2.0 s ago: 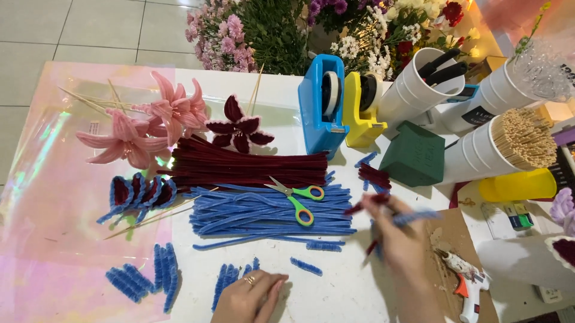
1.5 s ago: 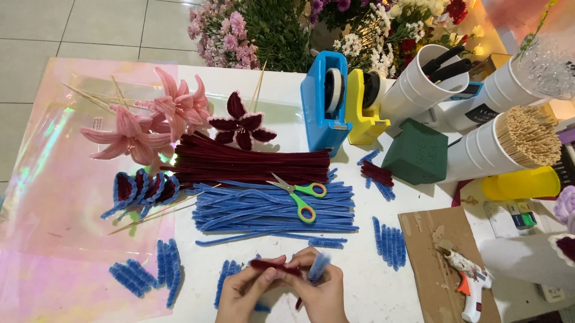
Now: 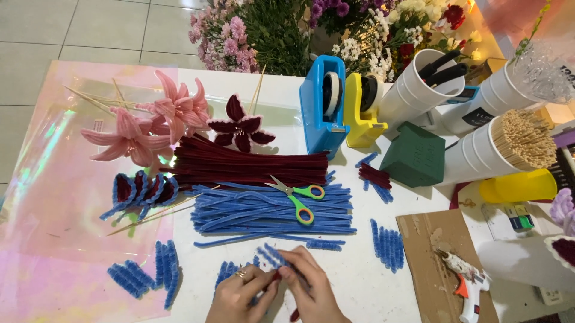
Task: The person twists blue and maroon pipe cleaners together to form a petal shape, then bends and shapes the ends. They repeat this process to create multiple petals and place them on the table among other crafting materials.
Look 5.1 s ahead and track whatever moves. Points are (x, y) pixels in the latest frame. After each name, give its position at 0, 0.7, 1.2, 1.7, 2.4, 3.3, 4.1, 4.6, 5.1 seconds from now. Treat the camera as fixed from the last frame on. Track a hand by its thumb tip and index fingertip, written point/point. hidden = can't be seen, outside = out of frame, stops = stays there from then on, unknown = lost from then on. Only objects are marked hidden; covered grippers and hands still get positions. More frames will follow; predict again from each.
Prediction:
blue and maroon pipe cleaner petal: (280, 264) (298, 266) (294, 263) (411, 201) (380, 174) (380, 192) (328, 270) (306, 283) (304, 269)
short maroon pipe cleaner piece: hidden hidden hidden hidden hidden (362, 202) (282, 265) (268, 263) (251, 253)
left hand: (276, 282)/(277, 279) (284, 296)/(287, 287) (284, 292)/(276, 296) (290, 295)/(281, 298) (281, 290)/(279, 289) (278, 283)/(281, 278) (274, 276)/(276, 267) (277, 276)/(277, 253) (253, 259)/(261, 244)
right hand: (281, 267)/(271, 252) (305, 229)/(291, 226) (292, 258)/(290, 254) (404, 199)/(402, 194) (379, 178)/(381, 171) (367, 195)/(367, 199) (294, 263)/(298, 260) (277, 275)/(275, 278) (299, 273)/(289, 269)

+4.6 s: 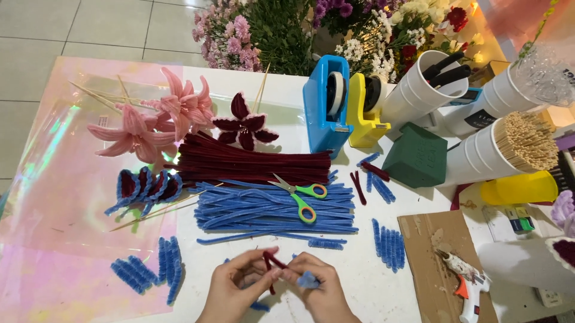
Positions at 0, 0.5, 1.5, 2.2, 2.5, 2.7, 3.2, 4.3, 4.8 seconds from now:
blue and maroon pipe cleaner petal: (308, 281) (307, 267) (294, 267) (293, 259) (287, 265) (283, 263) (287, 263) (289, 273) (286, 268)
short maroon pipe cleaner piece: (270, 260) (254, 250) (254, 254) (259, 257) (256, 257) (274, 272) hidden hidden hidden
left hand: (279, 273)/(280, 250) (256, 256)/(264, 242) (258, 261)/(259, 229) (261, 271)/(234, 228) (258, 268)/(228, 228) (270, 284)/(256, 252) (277, 286)/(258, 255) (283, 292)/(279, 260) (280, 280)/(281, 241)
right hand: (279, 272)/(277, 275) (302, 270)/(291, 267) (302, 274)/(305, 274) (301, 266)/(303, 262) (292, 271)/(294, 268) (292, 266)/(291, 262) (280, 256)/(265, 260) (280, 260)/(275, 254) (280, 267)/(281, 262)

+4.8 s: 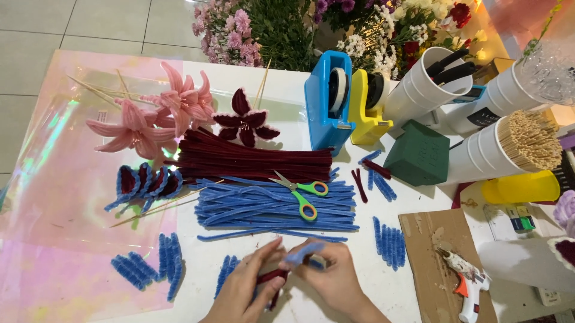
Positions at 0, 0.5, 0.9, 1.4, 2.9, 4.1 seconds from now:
left hand: (281, 278)/(282, 239) (280, 279)/(278, 254) (283, 293)/(285, 279) (283, 291)/(273, 297) (288, 282)/(272, 284) (284, 276)/(279, 274)
right hand: (281, 265)/(282, 259) (283, 254)/(288, 257) (288, 260)/(293, 259) (288, 258)/(292, 259) (278, 273)/(280, 271) (286, 257)/(289, 260)

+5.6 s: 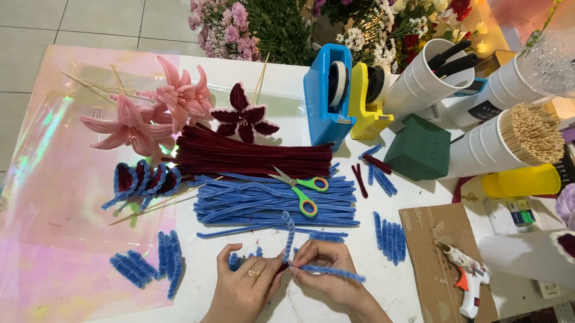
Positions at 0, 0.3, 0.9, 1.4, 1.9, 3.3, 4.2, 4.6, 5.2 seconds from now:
blue and maroon pipe cleaner petal: (288, 264) (288, 264) (295, 276) (295, 278) (296, 279) (292, 285) (283, 271) (276, 262) (277, 260)
left hand: (283, 268)/(281, 260) (282, 270)/(283, 253) (288, 285)/(288, 281) (291, 287)/(291, 283) (287, 284)/(294, 281) (287, 295)/(296, 298) (285, 278)/(289, 269) (277, 263)/(274, 261) (275, 264)/(272, 257)
right hand: (289, 271)/(296, 269) (287, 273)/(295, 271) (295, 286)/(292, 275) (297, 278)/(290, 276) (305, 282)/(293, 281) (290, 294)/(289, 282) (286, 265)/(303, 246) (291, 255)/(288, 245) (289, 262)/(286, 253)

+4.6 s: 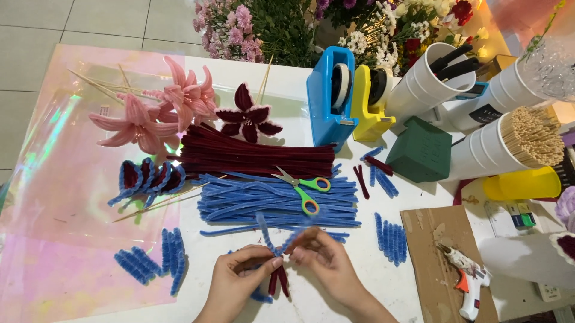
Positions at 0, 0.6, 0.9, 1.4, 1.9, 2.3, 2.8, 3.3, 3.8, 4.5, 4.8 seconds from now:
left hand: (279, 261)/(276, 259) (277, 261)/(274, 255) (274, 260)/(277, 250) (283, 267)/(286, 263) (277, 265)/(277, 255) (279, 266)/(285, 260) (279, 269)/(278, 255) (281, 270)/(285, 257) (286, 277)/(286, 261) (283, 272)/(285, 261) (280, 269)/(286, 255)
right hand: (293, 252)/(290, 243) (291, 259)/(288, 250) (290, 266)/(290, 256) (290, 272)/(294, 264) (281, 287)/(286, 279) (295, 282)/(295, 281) (290, 278)/(293, 279) (289, 282)/(289, 282) (291, 292)/(293, 289) (287, 280)/(289, 279) (290, 274)/(291, 255)

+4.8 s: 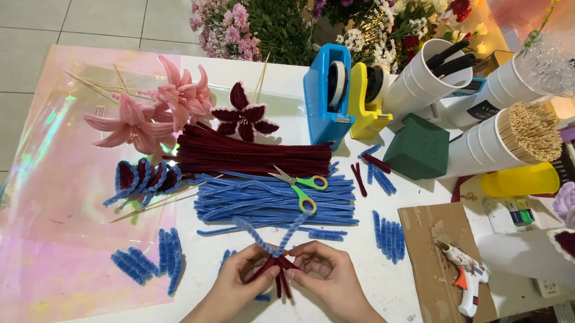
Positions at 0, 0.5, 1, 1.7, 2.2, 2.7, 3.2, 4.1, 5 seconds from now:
blue and maroon pipe cleaner petal: (277, 258) (277, 261) (280, 256) (278, 258) (274, 257) (268, 250) (269, 252) (269, 249) (266, 254)
left hand: (277, 268)/(283, 254) (275, 262)/(280, 257) (267, 253)/(282, 245) (275, 263)/(284, 250) (273, 255)/(271, 266) (268, 249)/(270, 249) (267, 248)/(270, 246) (269, 249)/(271, 246) (268, 252)/(267, 254)
right hand: (287, 272)/(288, 254) (281, 269)/(279, 263) (287, 264)/(287, 256) (287, 263)/(287, 256) (283, 265)/(282, 259) (275, 281)/(273, 273) (282, 266)/(281, 259) (278, 256)/(269, 261) (280, 255)/(271, 245)

